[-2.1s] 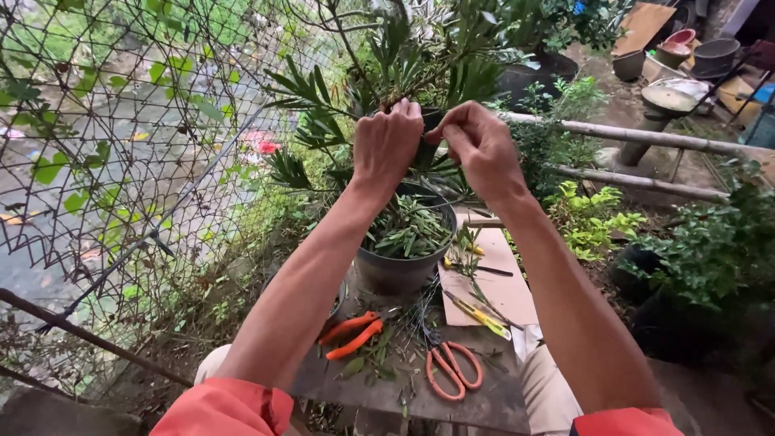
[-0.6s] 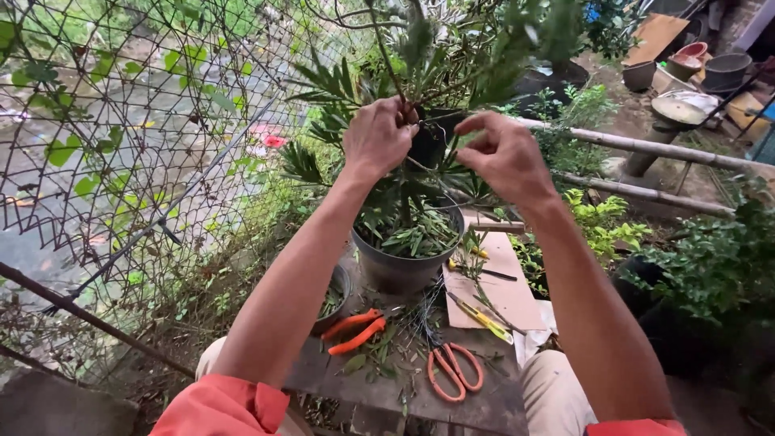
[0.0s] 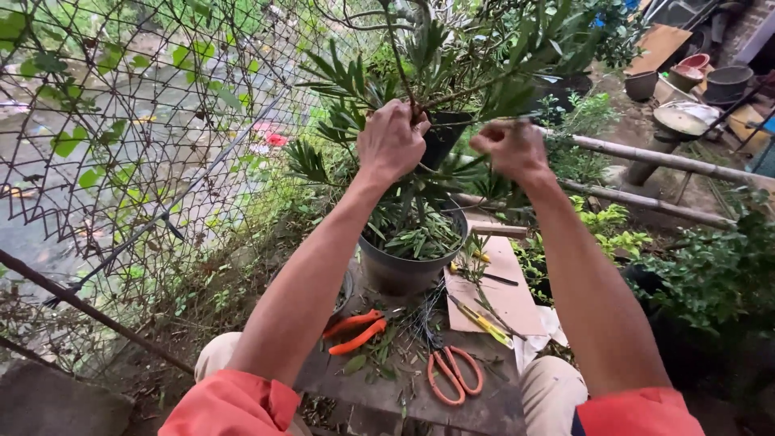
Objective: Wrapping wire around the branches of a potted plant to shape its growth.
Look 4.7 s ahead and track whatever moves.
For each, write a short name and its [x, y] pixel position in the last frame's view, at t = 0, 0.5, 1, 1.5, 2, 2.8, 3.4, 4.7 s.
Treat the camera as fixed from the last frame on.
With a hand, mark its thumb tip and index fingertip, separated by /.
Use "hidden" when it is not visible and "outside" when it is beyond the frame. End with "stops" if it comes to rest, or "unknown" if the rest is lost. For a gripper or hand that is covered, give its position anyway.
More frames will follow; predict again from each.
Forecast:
thin silver wire: [451, 124] [458, 111] [449, 121] [451, 127] [452, 152] [450, 117] [442, 150] [446, 192]
left hand: [424, 121]/[419, 131] [422, 121]/[413, 132] [414, 127]/[410, 134] [427, 124]/[421, 131] [420, 123]/[418, 130] [418, 123]/[416, 129] [424, 138]/[427, 123] [375, 209]/[382, 206]
right hand: [468, 141]/[475, 142] [511, 76]/[499, 68] [491, 91]/[481, 89] [483, 144]/[484, 136] [479, 162]/[484, 163] [531, 73]/[514, 76] [487, 174]/[493, 174] [517, 195]/[512, 199]

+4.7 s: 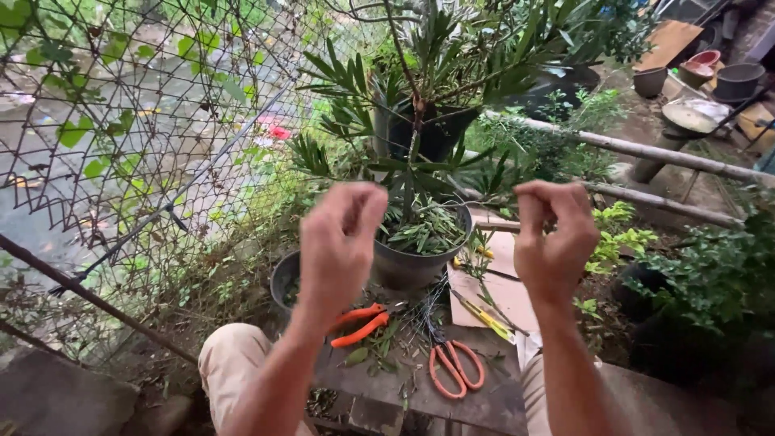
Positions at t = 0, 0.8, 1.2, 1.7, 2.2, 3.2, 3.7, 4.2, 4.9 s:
thin silver wire: [451, 184] [436, 255] [434, 264] [448, 269] [451, 264] [453, 275] [454, 262] [456, 274] [463, 275]
left hand: [378, 200]/[385, 198] [394, 218]/[410, 232] [403, 227]/[419, 243] [445, 274]/[448, 278] [443, 276]/[449, 278] [447, 285]/[452, 289] [442, 269]/[443, 264] [442, 273]/[448, 280] [459, 269]/[462, 270]
right hand: [523, 188]/[517, 192] [465, 274]/[461, 274] [441, 279]/[435, 279] [456, 278]/[452, 263] [463, 261]/[455, 259] [465, 268]/[461, 278] [469, 260]/[467, 266] [463, 277]/[462, 276] [461, 297]/[466, 294]

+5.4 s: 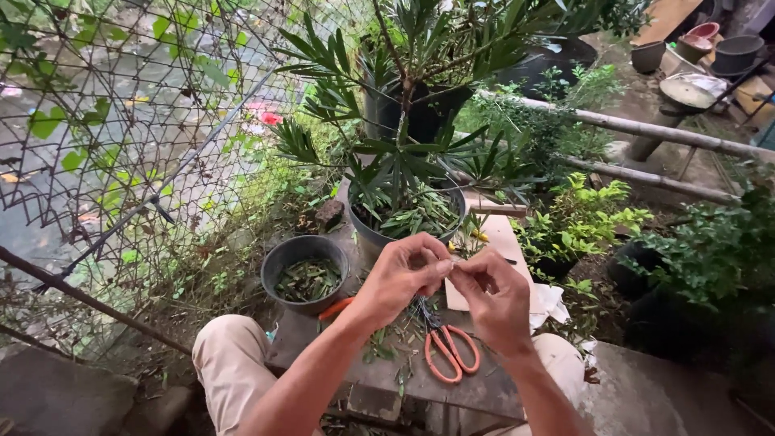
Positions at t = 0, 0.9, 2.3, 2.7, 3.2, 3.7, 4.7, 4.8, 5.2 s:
thin silver wire: [454, 263] [450, 267] [441, 258] [437, 270] [443, 271] [457, 263] [452, 273] [453, 267] [448, 251]
left hand: [452, 264]/[449, 266] [450, 269]/[433, 283] [428, 267]/[433, 267] [416, 281]/[422, 283] [426, 274]/[429, 275] [449, 266]/[450, 269] [435, 273]/[436, 278] [437, 266]/[437, 272] [440, 260]/[437, 263]
right hand: [451, 272]/[456, 277] [454, 279]/[446, 276] [448, 263]/[448, 262] [444, 277]/[446, 283] [452, 281]/[448, 284] [465, 266]/[465, 268] [466, 273]/[466, 285] [473, 263]/[466, 275] [457, 244]/[465, 249]

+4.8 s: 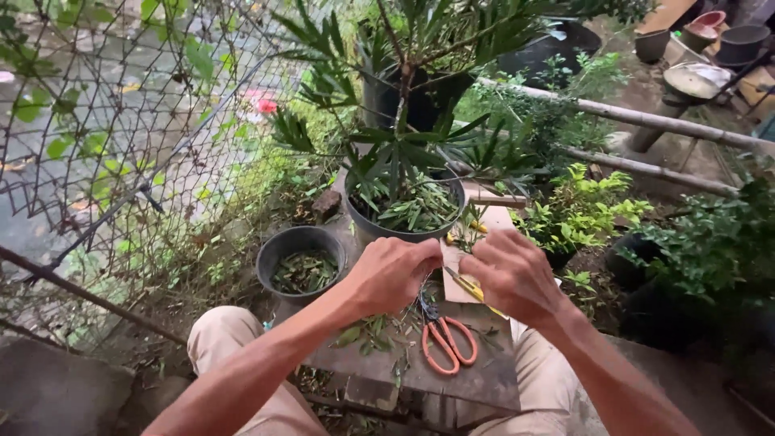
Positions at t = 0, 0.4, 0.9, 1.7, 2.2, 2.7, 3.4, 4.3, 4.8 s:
thin silver wire: [451, 262] [446, 244] [434, 263] [433, 255] [440, 258] [443, 254] [426, 242] stops
left hand: [434, 261]/[434, 266] [437, 254]/[435, 257] [422, 264]/[418, 269] [423, 253]/[418, 259] [426, 252]/[432, 262] [424, 256]/[430, 266] [400, 236]/[400, 244] [387, 219]/[401, 231] [393, 223]/[408, 235]
right hand: [471, 257]/[464, 269] [455, 237]/[463, 243] [448, 262]/[445, 263] [447, 255]/[445, 259] [447, 252]/[454, 256] [459, 240]/[466, 248] [459, 243]/[466, 246] [434, 263]/[435, 269] [430, 249]/[434, 251]

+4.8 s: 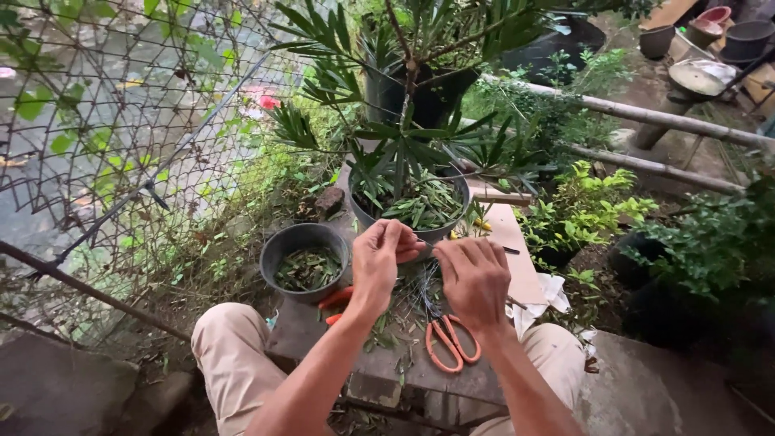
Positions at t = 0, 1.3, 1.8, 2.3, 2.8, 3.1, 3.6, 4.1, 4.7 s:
thin silver wire: [427, 245] [419, 238] [432, 248] [438, 261] [442, 266] [444, 262] [441, 265] [442, 258] [435, 258]
left hand: [397, 223]/[411, 234] [368, 211]/[385, 225] [416, 258]/[427, 254] [428, 271]/[430, 274] [431, 277]/[438, 280] [436, 268]/[447, 273] [432, 269]/[440, 276] [436, 265]/[445, 274] [429, 266]/[436, 277]
right hand: [433, 248]/[437, 250] [444, 244]/[438, 242] [438, 247]/[437, 252] [461, 240]/[459, 240] [458, 239]/[459, 243] [457, 240]/[457, 242] [459, 244]/[459, 246] [449, 251]/[456, 249] [438, 255]/[450, 249]

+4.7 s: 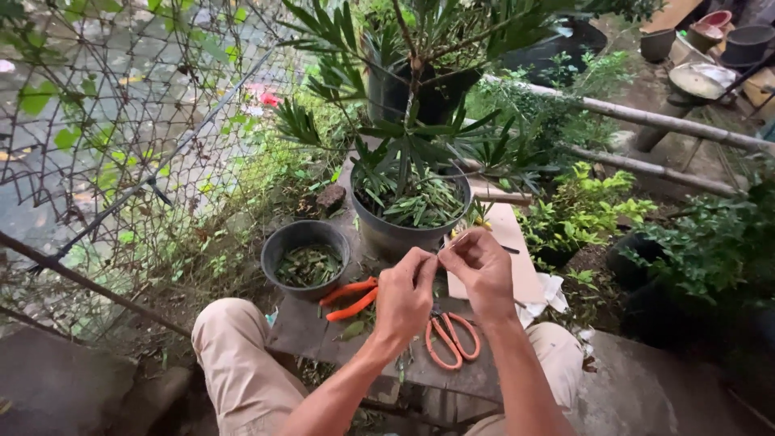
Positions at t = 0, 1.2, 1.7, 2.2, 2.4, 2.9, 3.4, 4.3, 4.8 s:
thin silver wire: [438, 253] [446, 261] [447, 265] [446, 268] [446, 266] [432, 273] [426, 281] [435, 277] [438, 278]
left hand: [433, 261]/[439, 272] [433, 271]/[440, 274] [433, 276]/[435, 285] [431, 278]/[435, 285] [433, 277]/[438, 283] [423, 279]/[433, 287] [419, 287]/[425, 304] [419, 309]/[421, 324] [418, 313]/[423, 327]
right hand: [441, 250]/[453, 244] [463, 239]/[461, 240] [465, 241]/[465, 244] [460, 248]/[465, 243] [463, 245]/[471, 243] [438, 261]/[442, 256] [437, 263]/[441, 263] [453, 246]/[456, 245] [457, 242]/[456, 242]

